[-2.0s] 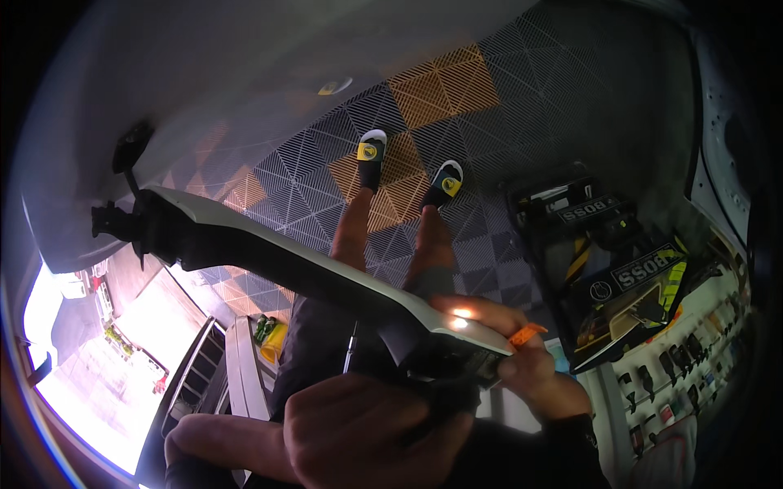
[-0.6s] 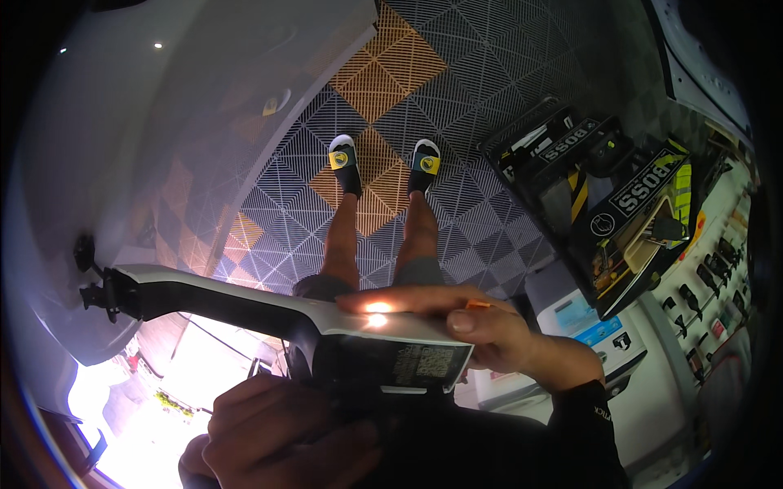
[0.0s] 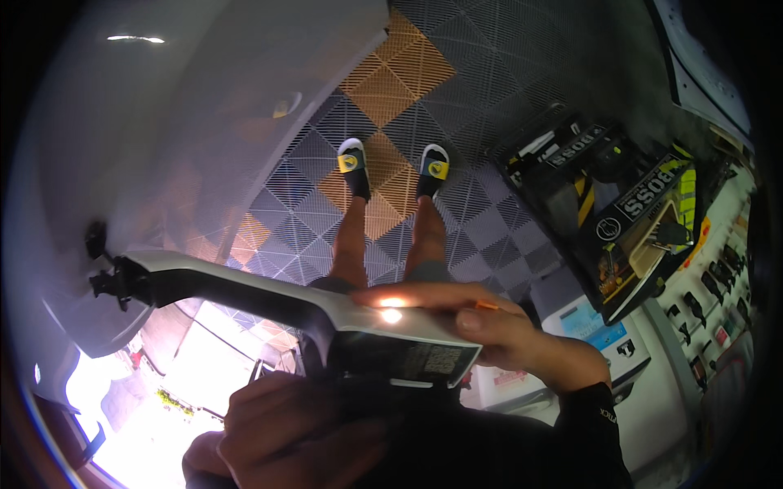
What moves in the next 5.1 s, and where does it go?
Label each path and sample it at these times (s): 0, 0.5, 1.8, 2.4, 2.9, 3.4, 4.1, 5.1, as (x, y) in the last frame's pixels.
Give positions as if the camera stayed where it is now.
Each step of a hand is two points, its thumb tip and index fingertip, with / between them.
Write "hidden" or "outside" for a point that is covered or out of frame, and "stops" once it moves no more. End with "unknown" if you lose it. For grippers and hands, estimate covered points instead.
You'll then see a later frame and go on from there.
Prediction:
white and black car door handle: (284, 306) (271, 286) (278, 284) (304, 283) (302, 258) (309, 248) (321, 223) (294, 233)
orange plastic pry tool: (487, 306) (489, 326) (492, 324) (494, 281) (489, 255) (471, 306) (464, 326) (458, 276)
small silver screwdriver: (305, 364) (311, 376) (315, 361) (337, 390) (327, 326) (332, 343) (408, 318) (385, 311)
left hand: (369, 413)/(366, 425) (329, 363)/(319, 310) (294, 365)/(295, 343) (326, 343)/(351, 334) (309, 324)/(353, 342) (325, 332)/(367, 334) (322, 303)/(354, 314) (440, 292)/(385, 207)
right hand: (446, 324)/(366, 292) (452, 374)/(383, 302) (465, 369)/(390, 292) (483, 314)/(404, 271) (492, 278)/(400, 251) (498, 232)/(415, 264) (510, 200)/(435, 262) (432, 273)/(406, 231)

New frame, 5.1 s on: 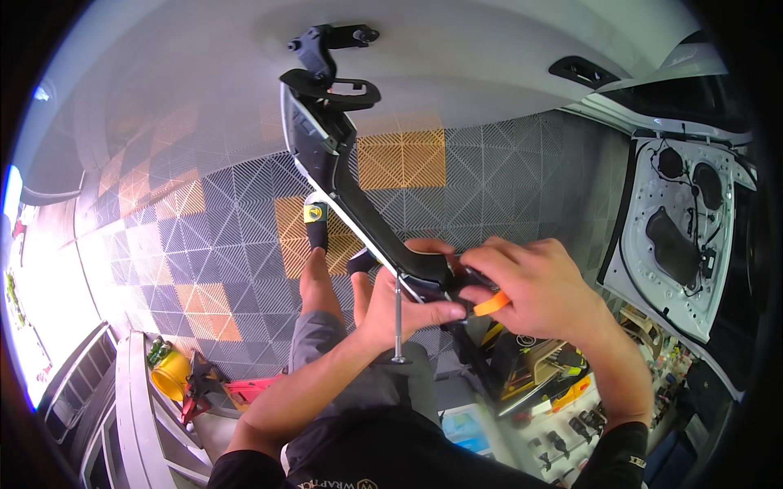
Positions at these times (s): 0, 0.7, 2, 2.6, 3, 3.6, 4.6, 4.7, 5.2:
white and black car door handle: (361, 218) (363, 214) (367, 211) (361, 212) (378, 204) (374, 205) (346, 226) (344, 225) (335, 214)
orange plastic pry tool: (492, 303) (469, 329) (467, 292) (410, 301) (403, 293) (401, 293) (412, 206) (410, 205) (392, 177)
small silver screwdriver: (399, 320) (383, 343) (411, 351) (421, 345) (434, 329) (406, 337) (408, 349) (408, 349) (394, 349)
left hand: (463, 315)/(446, 243) (447, 332)/(440, 286) (450, 332)/(436, 281) (443, 324)/(428, 271) (436, 308)/(418, 273) (438, 321)/(428, 273) (444, 329)/(427, 279) (443, 329)/(426, 275) (441, 329)/(430, 283)
right hand: (468, 298)/(471, 262) (458, 326)/(475, 305) (463, 312)/(466, 282) (467, 315)/(448, 297) (465, 307)/(447, 294) (440, 302)/(441, 291) (352, 230)/(347, 205) (352, 230)/(346, 205) (345, 213)/(351, 186)

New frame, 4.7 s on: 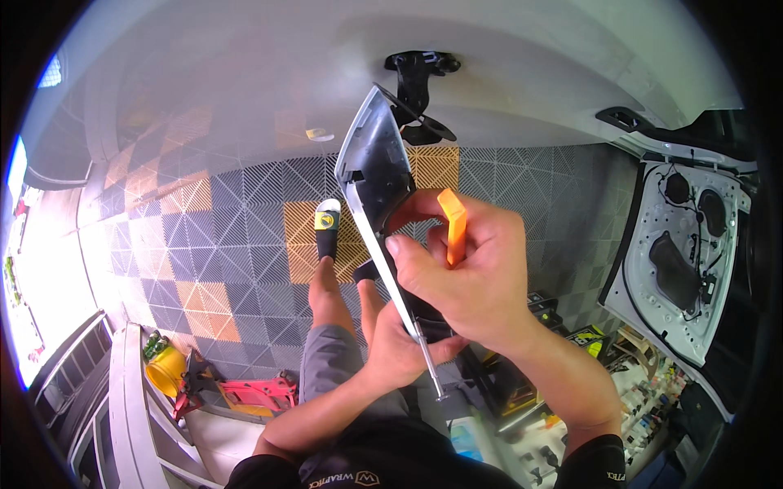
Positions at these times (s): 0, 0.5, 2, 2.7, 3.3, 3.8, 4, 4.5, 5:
white and black car door handle: (378, 238) (366, 225) (389, 232) (402, 210) (396, 222) (388, 237) (397, 231) (431, 203) (458, 198)
orange plastic pry tool: (455, 226) (436, 195) (494, 210) (507, 158) (512, 157) (517, 171) (472, 210) (458, 189) (493, 188)
small silver screwdriver: (429, 363) (412, 362) (372, 337) (378, 343) (388, 353) (422, 356) (438, 352) (500, 287) (561, 289)
left hand: (465, 345)/(451, 291) (459, 344)/(450, 297) (428, 377)/(481, 334) (442, 381)/(479, 328) (451, 378)/(474, 329) (468, 352)/(470, 282) (470, 355)/(465, 263) (375, 226)/(376, 177) (405, 137)/(403, 91)
right hand: (395, 248)/(388, 220) (388, 228)/(392, 200) (402, 200)/(447, 106) (408, 98)/(435, 60) (444, 100)/(441, 80) (445, 133)/(474, 87) (406, 208)/(416, 141) (413, 213)/(398, 146) (452, 210)/(426, 204)

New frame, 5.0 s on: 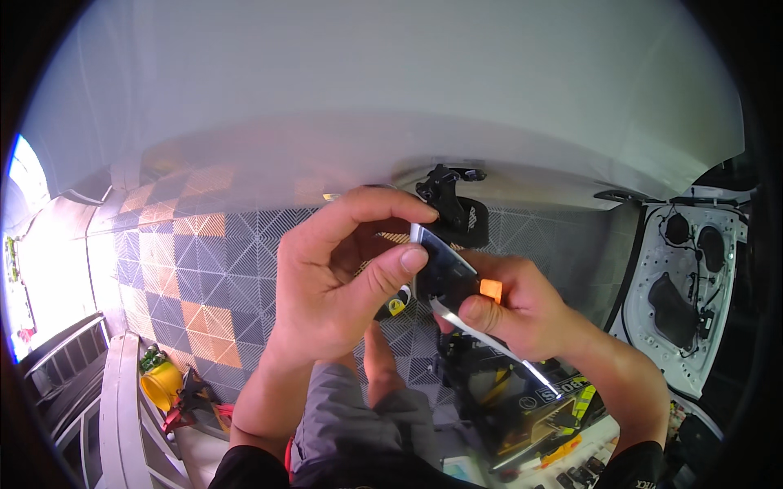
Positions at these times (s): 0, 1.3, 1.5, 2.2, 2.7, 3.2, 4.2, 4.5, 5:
white and black car door handle: (460, 306) (496, 322) (492, 313) (487, 298) (445, 280) (409, 242) (416, 236) (415, 242) (420, 273)
orange plastic pry tool: (491, 291) (508, 266) (509, 256) (496, 240) (472, 251) (442, 286) (505, 251) (509, 251) (437, 285)
small silver screwdriver: (538, 377) (615, 317) (621, 298) (598, 272) (532, 354) (505, 344) (444, 320) (442, 335) (477, 356)
left hand: (420, 257)/(421, 210) (366, 268)/(374, 254) (316, 262)/(364, 227) (337, 250)/(366, 232) (412, 273)/(366, 216) (420, 251)/(368, 214) (453, 230)/(426, 193) (447, 248)/(417, 192) (368, 267)/(338, 199)
right hand: (454, 314)/(433, 297) (486, 301)/(470, 328) (493, 280)/(468, 323) (474, 268)/(475, 303) (436, 313)/(412, 258) (417, 297)/(413, 245) (431, 207)/(456, 194) (438, 220)/(468, 193) (414, 307)/(417, 276)

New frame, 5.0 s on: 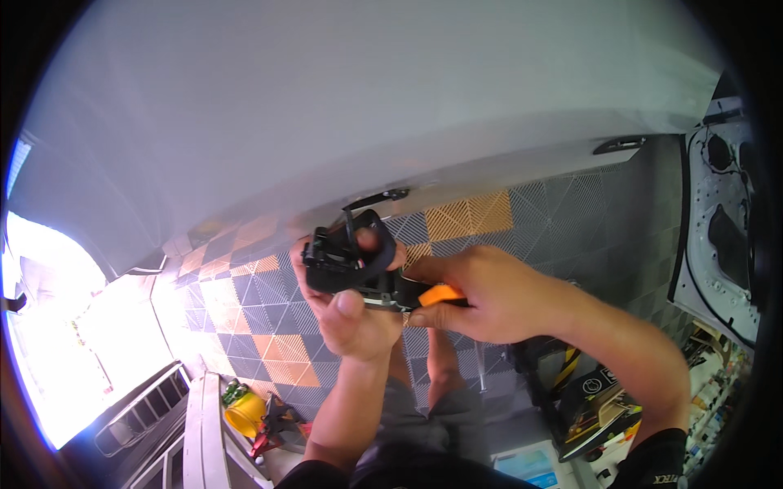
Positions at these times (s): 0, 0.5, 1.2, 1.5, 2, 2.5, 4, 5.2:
white and black car door handle: (410, 291) (427, 314) (438, 349) (445, 350) (446, 340) (427, 324) (416, 321) (421, 333)
orange plastic pry tool: (440, 295) (442, 287) (438, 299) (438, 298) (450, 288) (446, 292) (440, 305) (449, 312)
small silver screwdriver: (481, 367) (454, 403) (462, 429) (464, 429) (473, 420) (451, 410) (434, 403) (440, 419)
left hand: (337, 304)/(312, 243) (325, 312)/(278, 245) (325, 316)/(310, 243) (321, 314)/(310, 241) (333, 317)/(319, 244) (355, 310)/(351, 234) (325, 312)/(367, 233) (329, 318)/(361, 236)
right hand: (416, 323)/(422, 288) (420, 345)/(432, 322) (412, 329)/(433, 340) (412, 327)/(436, 340) (417, 316)/(439, 331) (416, 308)/(420, 318) (409, 317)/(428, 319) (417, 327)/(429, 334)

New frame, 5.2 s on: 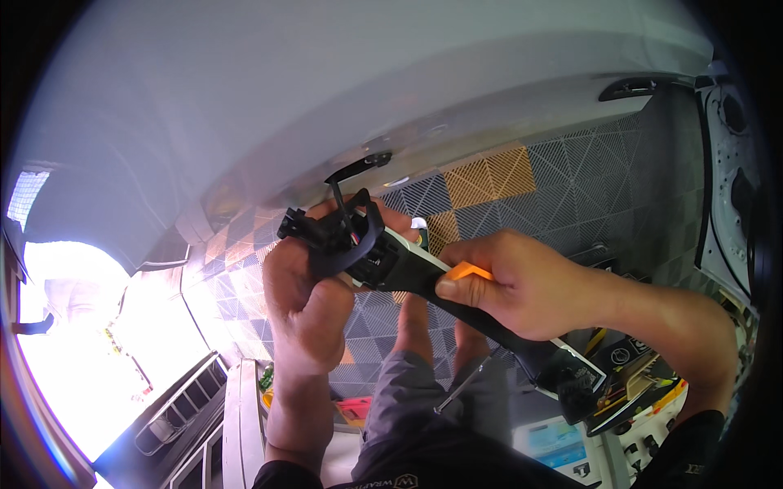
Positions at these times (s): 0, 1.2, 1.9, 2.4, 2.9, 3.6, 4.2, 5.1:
white and black car door handle: (440, 293) (382, 215) (391, 211) (387, 192) (441, 252) (429, 262) (431, 264) (421, 258)
orange plastic pry tool: (470, 270) (467, 256) (423, 201) (409, 202) (435, 303) (405, 321) (374, 309) (365, 297)
small silver screwdriver: (462, 385) (416, 328) (412, 324) (441, 290) hidden hidden hidden hidden
left hand: (342, 281)/(370, 196) (390, 234)/(385, 177) (415, 212)/(399, 180) (409, 219)/(395, 171) (349, 270)/(356, 198) (340, 292)/(338, 194) (340, 290)/(340, 193) (334, 288)/(341, 190)
right hand: (436, 287)/(450, 295) (402, 243)/(389, 192) (403, 190)/(388, 166) (399, 203)/(382, 164) (445, 320)/(434, 282) (400, 347)/(395, 314) (386, 322)/(370, 342) (369, 309)/(351, 337)

